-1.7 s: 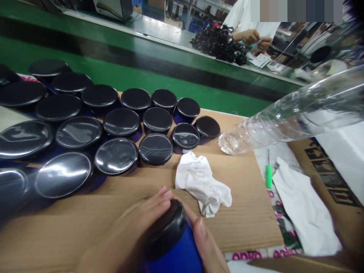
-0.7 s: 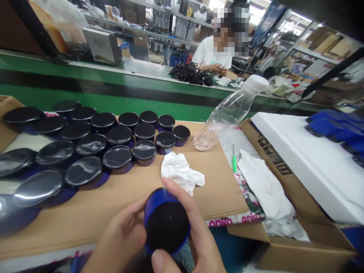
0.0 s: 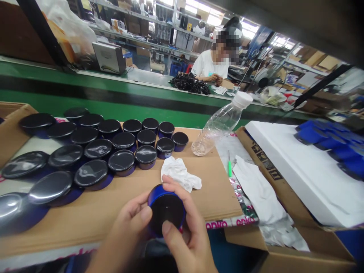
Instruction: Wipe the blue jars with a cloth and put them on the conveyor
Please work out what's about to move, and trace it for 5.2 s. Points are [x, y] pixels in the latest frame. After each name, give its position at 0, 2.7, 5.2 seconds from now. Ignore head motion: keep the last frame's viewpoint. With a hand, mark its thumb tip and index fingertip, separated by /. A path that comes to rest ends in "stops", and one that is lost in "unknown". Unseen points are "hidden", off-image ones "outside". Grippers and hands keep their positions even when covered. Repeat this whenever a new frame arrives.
blue jar with black lid: [167, 211] hidden [153, 206]
right hand: [162, 219]/[164, 188] [239, 138]/[249, 120] unknown

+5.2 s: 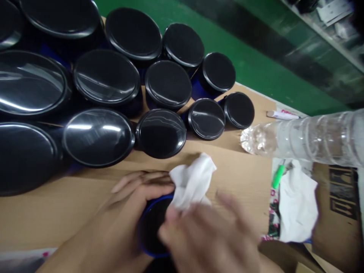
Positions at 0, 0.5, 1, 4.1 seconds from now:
blue jar with black lid: [158, 226] [166, 226] [164, 223] hidden
crumpled white cloth: hidden hidden [200, 178] [201, 185]
left hand: [155, 215]/[160, 191] [152, 219]/[171, 194] [155, 217]/[173, 195] unknown

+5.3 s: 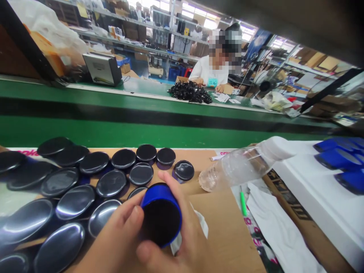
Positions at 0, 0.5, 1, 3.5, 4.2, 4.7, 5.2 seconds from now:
blue jar with black lid: [161, 214] [159, 216] [161, 208] [159, 202] [145, 192] [153, 193] hidden
right hand: [137, 254]/[167, 179] [155, 238]/[161, 178] [174, 227]/[161, 179] [179, 179]/[150, 212] unknown

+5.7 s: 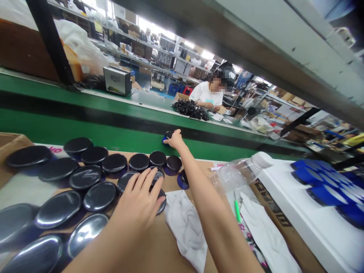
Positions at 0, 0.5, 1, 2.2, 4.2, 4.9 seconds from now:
blue jar with black lid: [173, 165] [179, 161] [170, 196] [175, 192] [171, 192] [167, 191]
left hand: [160, 193]/[161, 178] [161, 188]/[164, 167] [157, 197]/[169, 180] [165, 196]/[174, 174] [171, 203]/[174, 175] [156, 201]/[168, 171]
right hand: [164, 135]/[168, 132] [174, 165]/[178, 150] [181, 196]/[172, 164] [186, 169]/[162, 169] [186, 223]/[191, 191] [182, 175]/[163, 170]

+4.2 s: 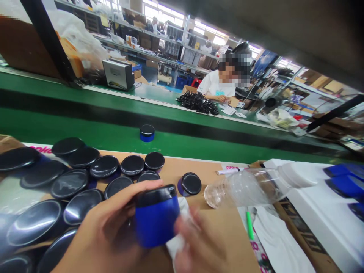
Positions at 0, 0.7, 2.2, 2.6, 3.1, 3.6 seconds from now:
blue jar with black lid: [157, 215] [154, 210] [154, 224] [150, 226] [152, 234] [151, 225]
left hand: [157, 228]/[162, 191] [143, 219]/[156, 184] [149, 200]/[165, 189] [152, 193]/[157, 191] [152, 191]/[163, 186] [153, 190]/[162, 184]
right hand: [170, 270]/[176, 229] [175, 189]/[154, 178] [145, 227]/[149, 191] [134, 248]/[143, 192] [161, 205]/[142, 195] [145, 262]/[150, 185]

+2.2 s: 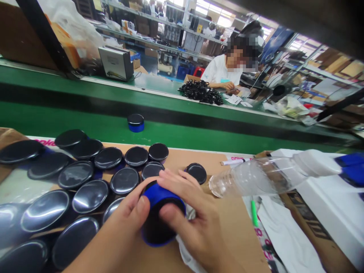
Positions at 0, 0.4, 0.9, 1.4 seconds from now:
blue jar with black lid: [162, 213] [157, 215] [159, 222] [157, 213]
left hand: [155, 190]/[171, 179] [158, 183]/[163, 181] [157, 181]/[168, 176] [158, 180]/[167, 174]
right hand: [152, 216]/[154, 181] [142, 236]/[148, 182] [168, 194]/[148, 185] [154, 248]/[155, 175]

